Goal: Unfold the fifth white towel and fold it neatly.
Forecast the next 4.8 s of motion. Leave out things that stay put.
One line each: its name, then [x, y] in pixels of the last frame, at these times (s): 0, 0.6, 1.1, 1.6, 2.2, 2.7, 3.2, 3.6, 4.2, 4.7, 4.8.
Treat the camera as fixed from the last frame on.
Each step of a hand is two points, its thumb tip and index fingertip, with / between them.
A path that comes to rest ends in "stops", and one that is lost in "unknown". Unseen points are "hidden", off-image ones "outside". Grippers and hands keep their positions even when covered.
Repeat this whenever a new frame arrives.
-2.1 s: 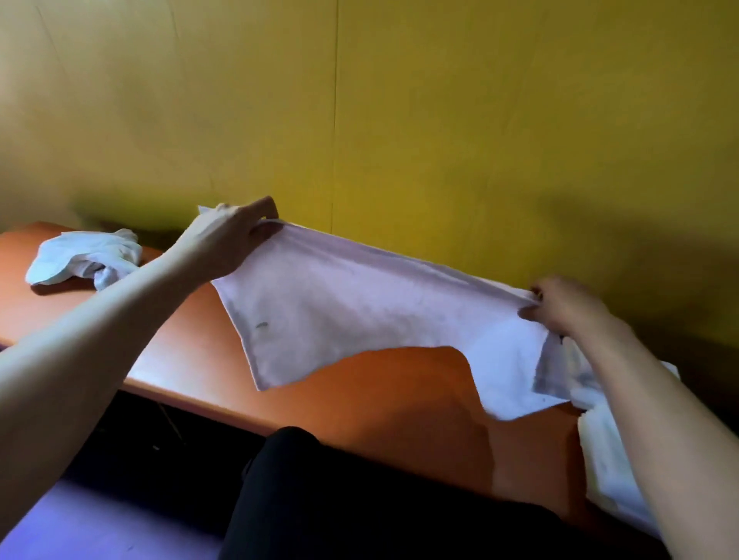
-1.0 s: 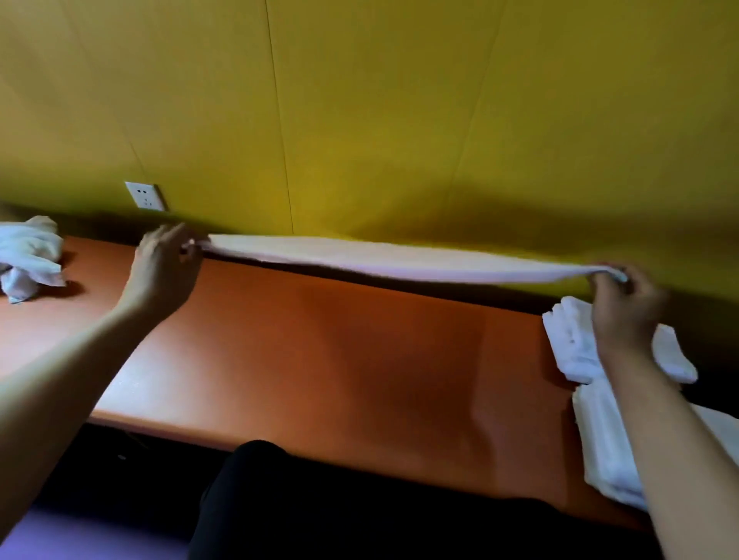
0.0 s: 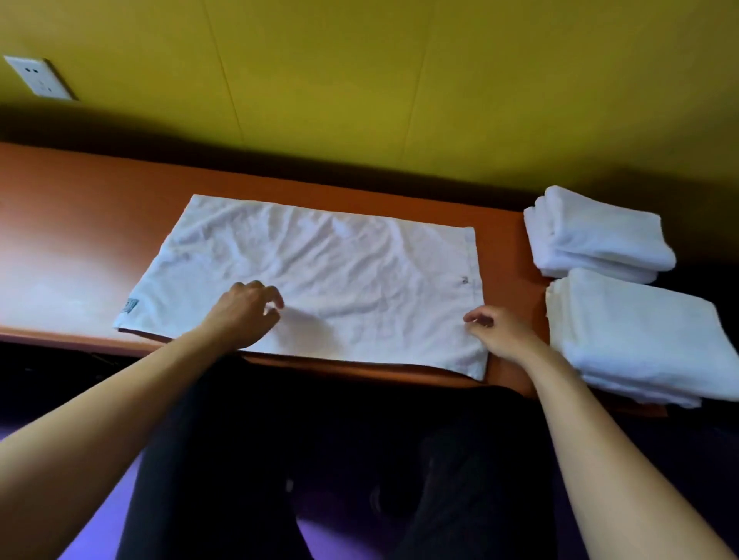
small white towel with green lettering: [318, 281] [319, 279] [324, 284] [399, 304] [339, 293] [308, 305] [315, 295] [325, 297] [312, 325] [319, 318] [321, 309]
left hand: [274, 310]/[281, 306] [447, 362]/[453, 347] [462, 352]/[452, 339] [544, 347]/[524, 363] [341, 306]/[348, 323] [221, 314]/[230, 333] [228, 321]/[204, 319] [228, 335]/[213, 336] [230, 409]/[234, 377] [226, 307]/[217, 327] [231, 283]/[217, 305]
right hand: [466, 324]/[463, 321] [468, 262]/[482, 261] [466, 254]/[471, 263] [555, 228]/[560, 242] [397, 195]/[391, 195] [288, 196]/[294, 198] [362, 309]/[369, 303] [372, 409]/[369, 368] [415, 371]/[409, 359] [418, 297]/[420, 288] [415, 276]/[414, 270]

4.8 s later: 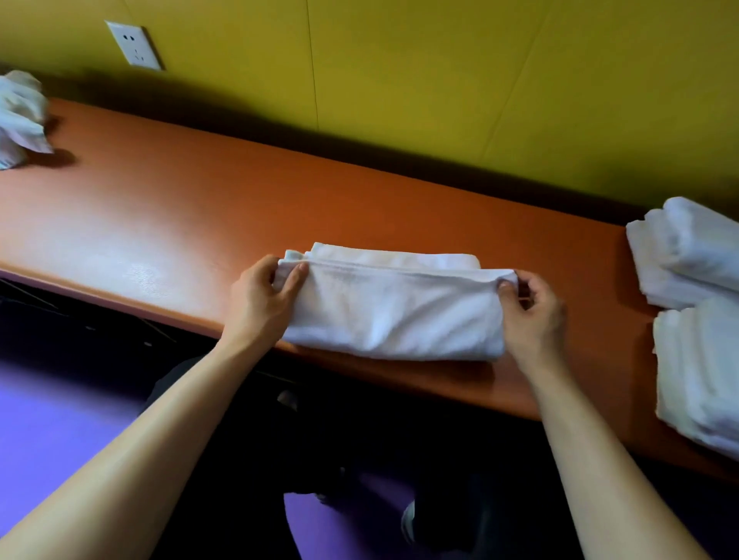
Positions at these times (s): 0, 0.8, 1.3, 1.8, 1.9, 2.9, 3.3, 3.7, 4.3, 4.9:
small white towel with green lettering: [393, 306] [391, 293] [403, 312] [401, 304] [401, 301] [385, 326] [390, 346] [475, 341] outside outside
left hand: [301, 264]/[283, 287] [381, 329]/[383, 298] [391, 311]/[396, 284] [379, 397]/[392, 351] [387, 378]/[391, 350] [344, 320]/[320, 311] [345, 330]/[339, 331] [424, 320]/[412, 296] outside outside
right hand: [505, 283]/[503, 275] [432, 295]/[428, 272] [426, 355]/[438, 325] [425, 364]/[436, 325] [422, 369]/[432, 338] [436, 299]/[446, 317] [432, 342]/[435, 358] [536, 339]/[533, 354] outside outside

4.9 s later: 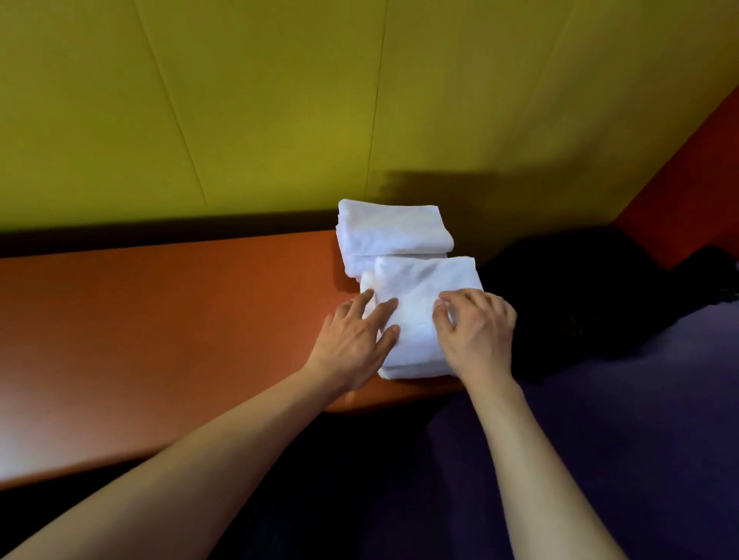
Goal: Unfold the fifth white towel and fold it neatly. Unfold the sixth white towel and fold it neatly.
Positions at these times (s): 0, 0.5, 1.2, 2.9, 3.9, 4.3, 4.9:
small white towel with green lettering: [421, 306] [434, 298] stops
left hand: [395, 325]/[395, 299] [265, 358]/[266, 334] outside outside outside outside outside
right hand: [442, 306]/[444, 300] [311, 335]/[306, 307] outside outside outside outside outside

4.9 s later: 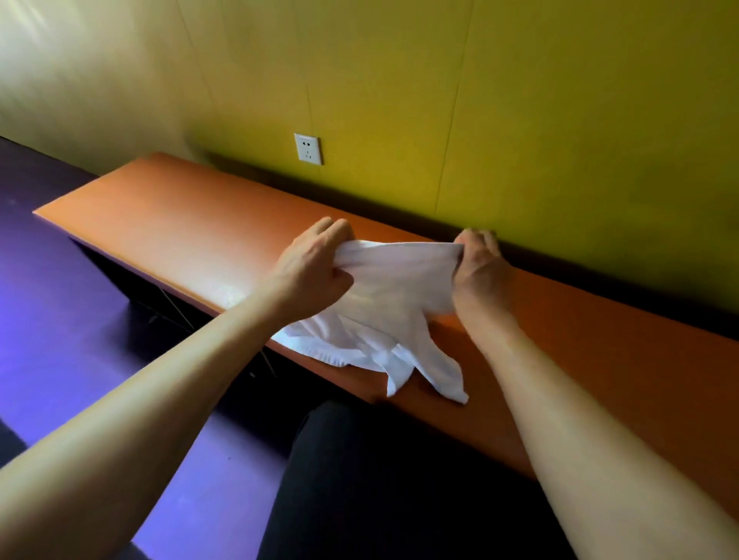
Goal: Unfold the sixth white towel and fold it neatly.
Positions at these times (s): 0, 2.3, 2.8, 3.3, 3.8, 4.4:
white towel with embossed lettering: [381, 306] [459, 337] [463, 324] [464, 331] [469, 338] [466, 331]
left hand: [339, 273]/[346, 253] [348, 207]/[348, 206] [363, 231]/[355, 220] [379, 231]/[376, 217] [411, 235]/[407, 232] [378, 243]/[361, 229]
right hand: [468, 252]/[457, 246] [649, 289]/[645, 280] [615, 312]/[623, 299] [619, 321]/[628, 311] stops

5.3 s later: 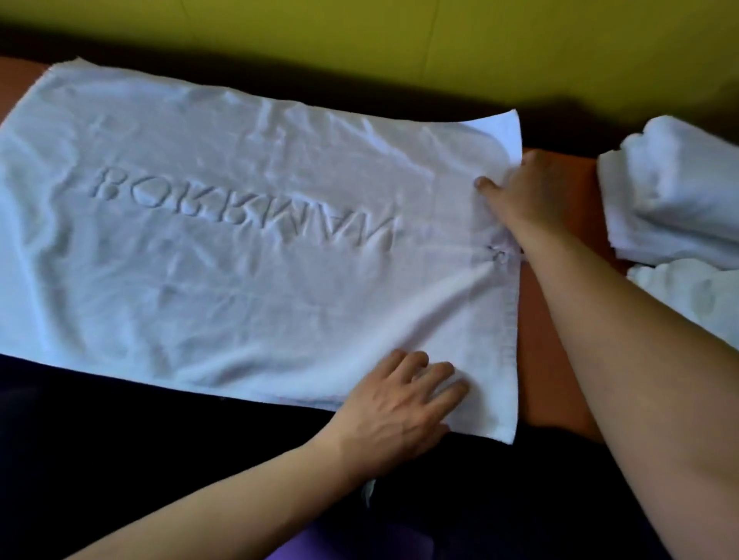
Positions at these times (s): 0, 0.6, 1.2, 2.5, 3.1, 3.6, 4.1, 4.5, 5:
white towel with embossed lettering: [254, 231] [281, 232] [282, 266] [203, 255] [191, 273] [180, 401] [191, 326] [238, 252] [267, 266]
left hand: [440, 426]/[457, 380] [465, 393]/[444, 404] [311, 387]/[329, 383] [27, 314]/outside outside outside outside [24, 154]/[41, 182] [176, 238]/[169, 206]
right hand: [478, 179]/[523, 166] [560, 125]/[568, 139] [528, 49]/[537, 64] [311, 286]/[331, 275] [358, 362]/[360, 362] [460, 446]/[451, 444] [424, 254]/[430, 265] [393, 147]/[401, 183] [346, 193]/[339, 157]

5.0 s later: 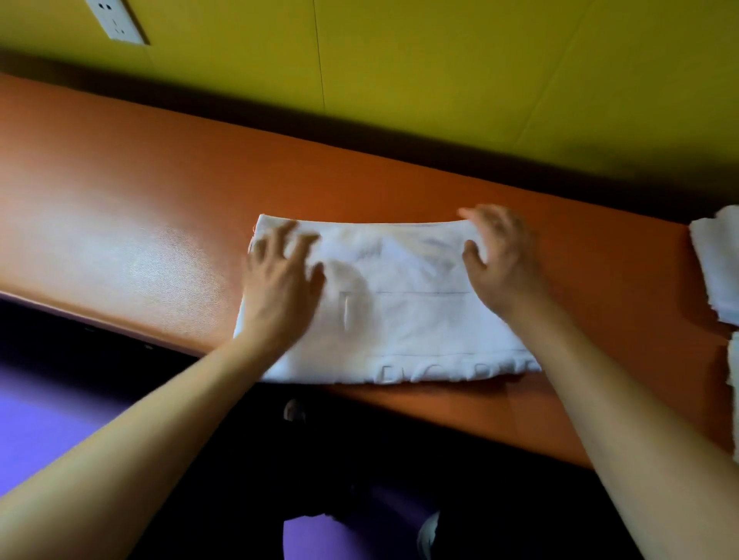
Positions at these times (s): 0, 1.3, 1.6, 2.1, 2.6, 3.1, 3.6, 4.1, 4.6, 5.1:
white towel with embossed lettering: [390, 300] [419, 308] [418, 316] [411, 391] [428, 389] [432, 385] [468, 410] outside outside outside
left hand: [319, 269]/[316, 241] [375, 444]/[395, 368] [343, 424]/[368, 386] [294, 429]/[312, 389] [336, 358]/[331, 326] [351, 341]/[329, 351] [378, 349]/[371, 381] [586, 314]/[564, 346] outside outside
right hand: [470, 242]/[466, 211] [443, 386]/[477, 359] [442, 483]/[450, 391] [481, 442]/[485, 429] [517, 366]/[521, 361] [513, 406]/[539, 419] [559, 419]/[551, 424] outside outside outside

